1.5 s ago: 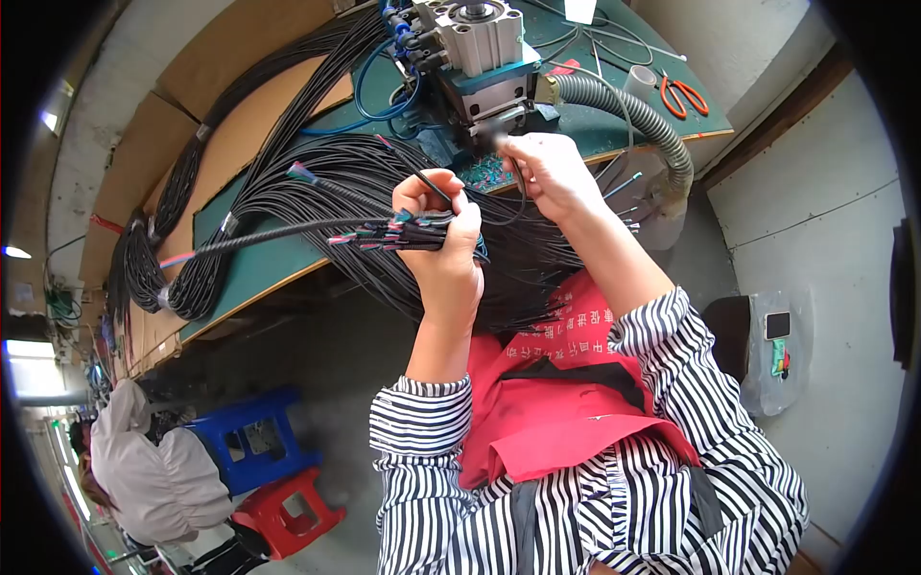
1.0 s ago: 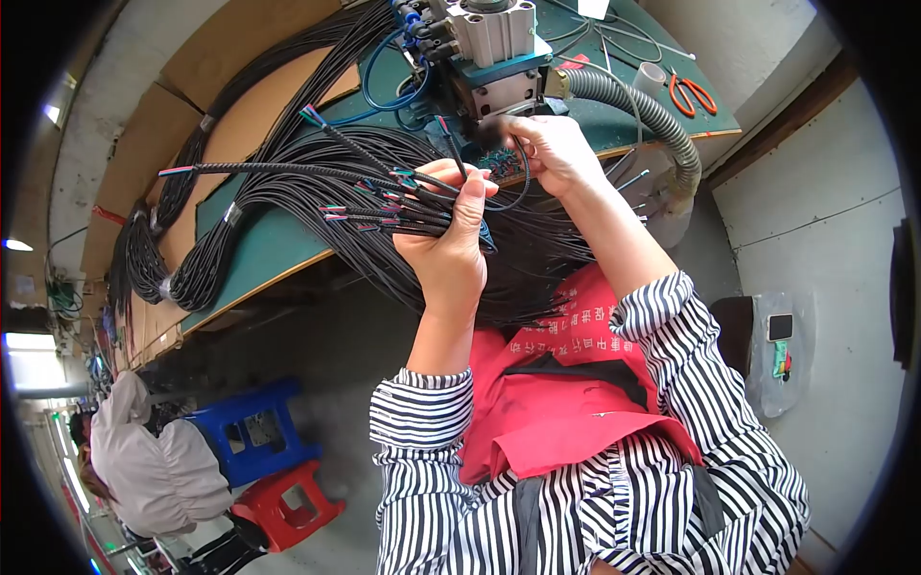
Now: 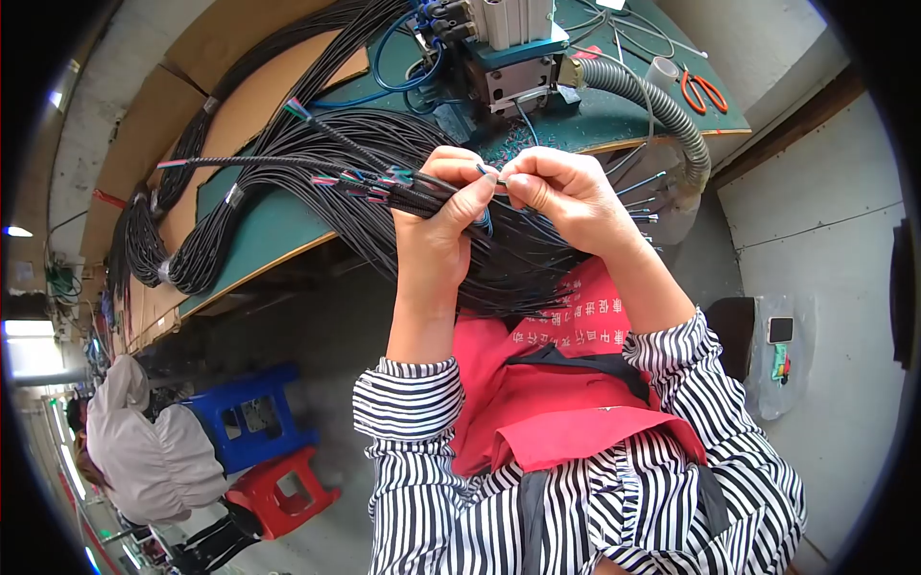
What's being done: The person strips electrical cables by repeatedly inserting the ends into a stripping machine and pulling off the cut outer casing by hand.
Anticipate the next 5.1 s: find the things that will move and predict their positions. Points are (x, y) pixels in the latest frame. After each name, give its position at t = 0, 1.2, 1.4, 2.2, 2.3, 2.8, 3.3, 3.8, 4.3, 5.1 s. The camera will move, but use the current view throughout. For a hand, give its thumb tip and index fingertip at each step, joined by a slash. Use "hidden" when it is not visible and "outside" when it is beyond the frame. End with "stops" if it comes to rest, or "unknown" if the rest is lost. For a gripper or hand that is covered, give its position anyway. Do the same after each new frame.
bunch of black cables: (410, 193) (411, 202) (414, 195) (407, 198) (409, 191) (403, 178) (390, 192) (400, 191) (432, 185) (409, 203)
single black cable: (498, 177) (538, 162) (536, 158) (529, 122) (529, 122) hidden hidden hidden hidden hidden
single black cable: hidden hidden hidden (507, 142) (496, 168) (498, 170) (529, 165) (526, 153) (528, 149) (531, 142)
single black cable: hidden hidden hidden hidden hidden hidden hidden hidden (516, 116) (476, 169)
left hand: (490, 187)/(480, 179) (465, 172)/(441, 155) (474, 166)/(455, 159) (475, 169)/(473, 159) (484, 168)/(484, 158) (485, 170)/(483, 165) (444, 161)/(435, 140) (463, 161)/(451, 152) (507, 167)/(493, 152) (481, 184)/(471, 177)
right hand: (509, 186)/(505, 187) (524, 109)/(522, 124) (519, 106)/(518, 120) (522, 167)/(512, 156) (516, 179)/(507, 171) (517, 179)/(521, 180) (519, 125)/(523, 143) (516, 102)/(517, 118) (500, 150)/(492, 126) (549, 115)/(549, 111)

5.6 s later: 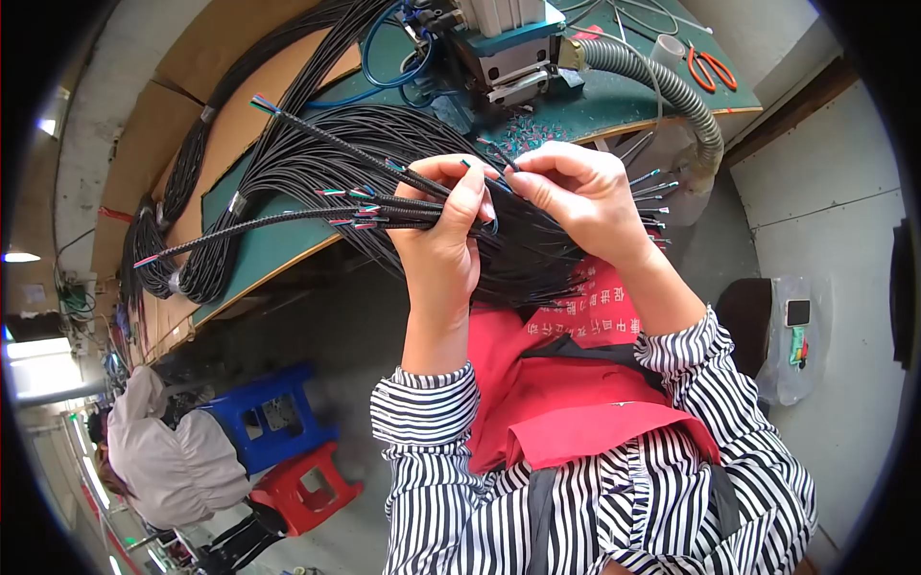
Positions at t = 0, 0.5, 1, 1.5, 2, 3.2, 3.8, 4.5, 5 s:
bunch of black cables: (409, 213) (424, 213) (424, 214) (421, 216) (416, 199) (420, 199) (403, 209) (413, 190) (408, 213)
single black cable: (497, 181) (503, 170) (505, 178) (503, 178) (511, 186) (535, 139) (527, 111) hidden hidden
single black cable: hidden hidden hidden hidden hidden (462, 135) (494, 146) (491, 185) (538, 152)
single black cable: hidden hidden hidden hidden hidden (397, 100) (366, 127) (378, 117) (365, 124)
left hand: (477, 176)/(467, 163) (491, 176)/(483, 162) (495, 179)/(486, 167) (495, 179)/(485, 166) (493, 182)/(484, 178) (478, 161)/(478, 149) (470, 164)/(469, 155) (478, 159)/(476, 162) (469, 165)/(450, 144)
right hand: (518, 185)/(517, 174) (523, 194)/(522, 182) (531, 186)/(524, 181) (568, 149)/(558, 131) (531, 199)/(531, 188) (519, 91)/(517, 104) (510, 168)/(504, 157) (497, 200)/(500, 214) (521, 100)/(532, 119)

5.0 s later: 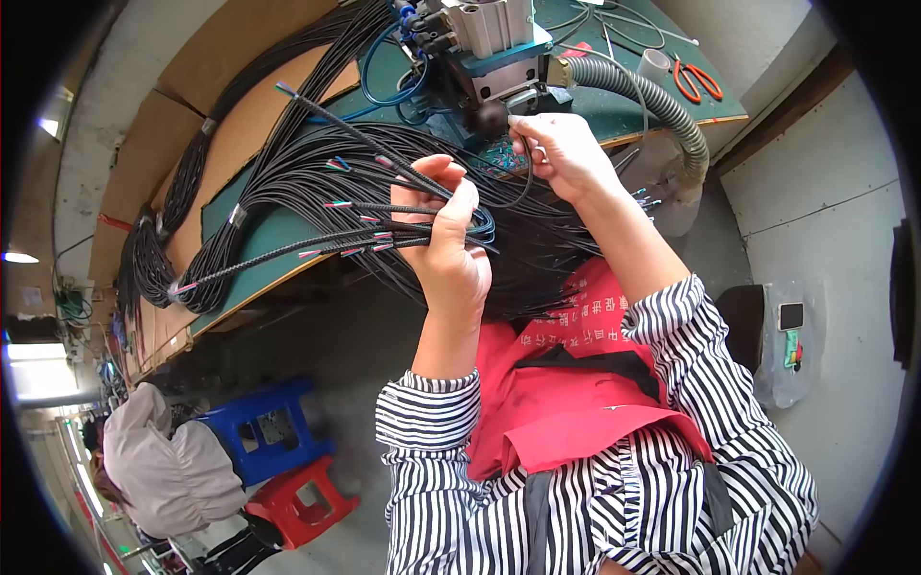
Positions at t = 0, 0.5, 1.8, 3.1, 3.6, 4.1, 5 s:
bunch of black cables: (406, 224) (408, 227) (406, 207) (421, 221) (406, 248) (392, 223) (412, 205)
single black cable: (367, 141) (399, 109) (492, 208) hidden (556, 154) hidden hidden
single black cable: hidden hidden hidden (483, 161) (486, 218) (483, 210) (531, 177)
left hand: (462, 180)/(445, 160) (454, 177)/(448, 166) (471, 180)/(471, 175) (485, 192)/(477, 190) (468, 212)/(463, 214) (449, 185)/(445, 190) (453, 181)/(451, 167)
right hand: (511, 118)/(522, 136) (509, 115)/(510, 129) (507, 223)/(509, 235) (494, 180)/(497, 163) (504, 235)/(509, 228) (491, 227)/(502, 221) (513, 120)/(513, 134)

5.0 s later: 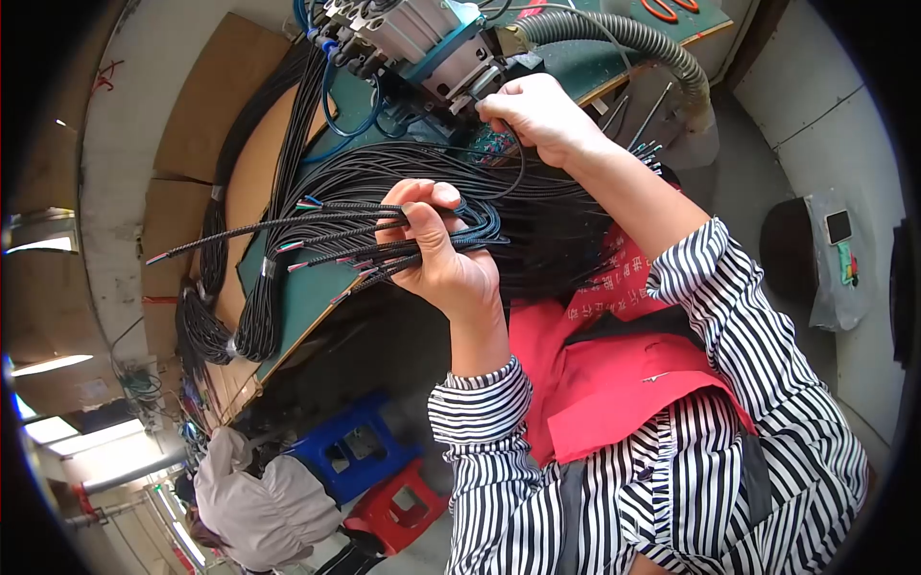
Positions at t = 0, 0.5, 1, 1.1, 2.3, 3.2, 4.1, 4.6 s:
bunch of black cables: (389, 239) (412, 227) (382, 243) (380, 244) (402, 238) (401, 246) (398, 248) (392, 253)
single black cable: (520, 158) (509, 145) (493, 127) (493, 127) hidden hidden hidden hidden
single black cable: hidden (428, 157) (466, 192) (458, 206) (514, 152) (494, 136) hidden hidden
single black cable: (266, 226) (322, 144) (277, 219) (278, 227) (296, 162) (483, 206) (529, 177) (536, 155)
left hand: (418, 204)/(417, 187) (461, 181)/(459, 168) (445, 194)/(435, 196) (429, 193)/(427, 201) (426, 200)/(437, 171) (455, 204)/(456, 192) (443, 197)/(418, 170) (412, 206)/(405, 186)
right hand: (480, 106)/(486, 120) (445, 175)/(436, 160) (495, 192)/(496, 185) (486, 215)/(490, 209) (484, 107)/(487, 120) (504, 211)/(506, 204) (486, 128)/(495, 145) (470, 94)/(473, 107)

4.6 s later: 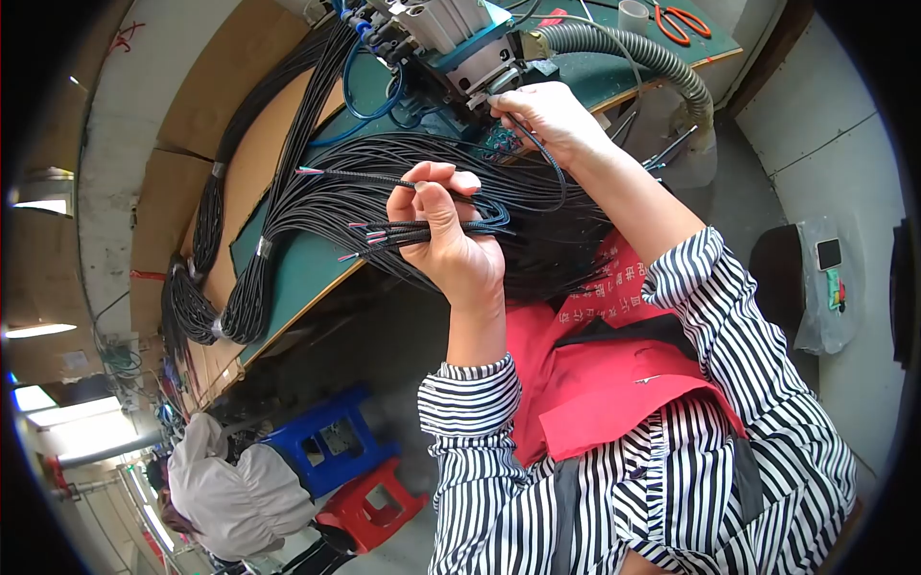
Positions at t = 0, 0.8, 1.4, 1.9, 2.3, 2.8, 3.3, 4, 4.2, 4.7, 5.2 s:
bunch of black cables: (406, 230) (406, 226) (401, 209) (382, 209) (404, 202) (414, 206) (444, 232) (464, 232) (474, 236) (474, 248) (470, 248)
single black cable: hidden (472, 123) (486, 184) (534, 176) (528, 153) (530, 155) hidden hidden hidden hidden hidden
single black cable: hidden hidden hidden hidden hidden hidden (504, 187) (520, 195) stops
left hand: (431, 185)/(424, 167) (451, 177)/(448, 168) (461, 189)/(460, 187) (393, 172)/(425, 178) (422, 198)/(429, 172) (449, 179)/(450, 175) (494, 189)/(484, 175) (510, 195)/(501, 192) (522, 195)/(510, 193) (521, 200)/(515, 202) (515, 195)/(513, 197)
right hand: (490, 91)/(491, 104) (493, 141)/(490, 133) (508, 183)/(509, 180) (504, 128)/(506, 147) (494, 99)/(493, 112) (495, 98)/(491, 110) (524, 195)/(518, 196) (532, 203)/(527, 201) stops

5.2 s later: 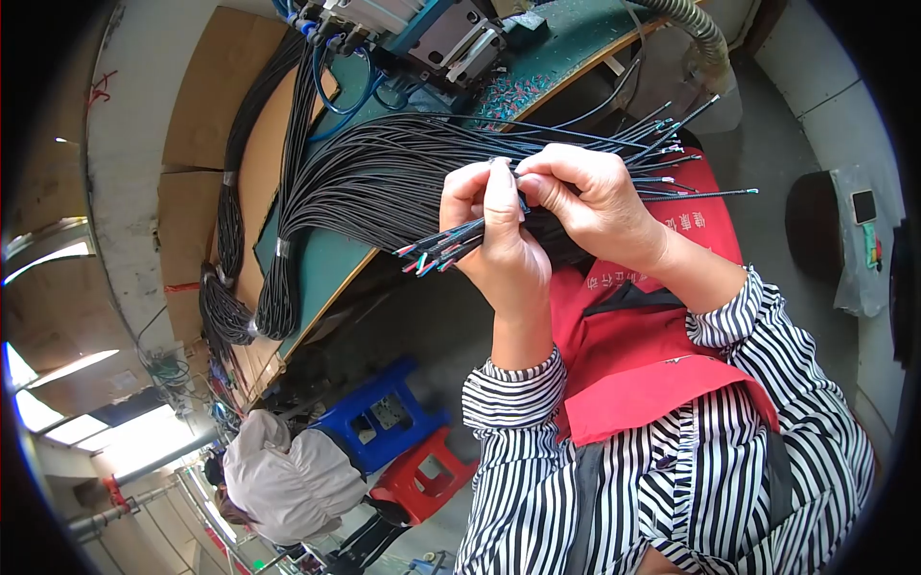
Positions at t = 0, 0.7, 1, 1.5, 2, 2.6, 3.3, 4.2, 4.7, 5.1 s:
bunch of black cables: (458, 240) (439, 251) (427, 256) (431, 260) (426, 252) (394, 264) (392, 260) (420, 238) (431, 234) (427, 211)
single black cable: (515, 175) (507, 179) (509, 190) (502, 205) (494, 197) (532, 142) (532, 119) (475, 159) (495, 184) hidden
left hand: (501, 175)/(499, 177) (491, 186)/(488, 183) (490, 201)/(489, 201) (487, 198)/(490, 198) (467, 188)/(475, 183) (438, 202)/(431, 180) (442, 200)/(440, 181) (457, 176)/(453, 156) (472, 179)/(464, 168) (471, 166)/(452, 159)
right hand: (528, 184)/(522, 177) (528, 188)/(524, 179) (534, 186)/(533, 180) (517, 224)/(516, 220) (507, 218)/(507, 214) (476, 96)/(489, 112) (466, 71)/(481, 85) (493, 167)/(495, 173) (510, 183)/(512, 189) (567, 71)/(564, 22)

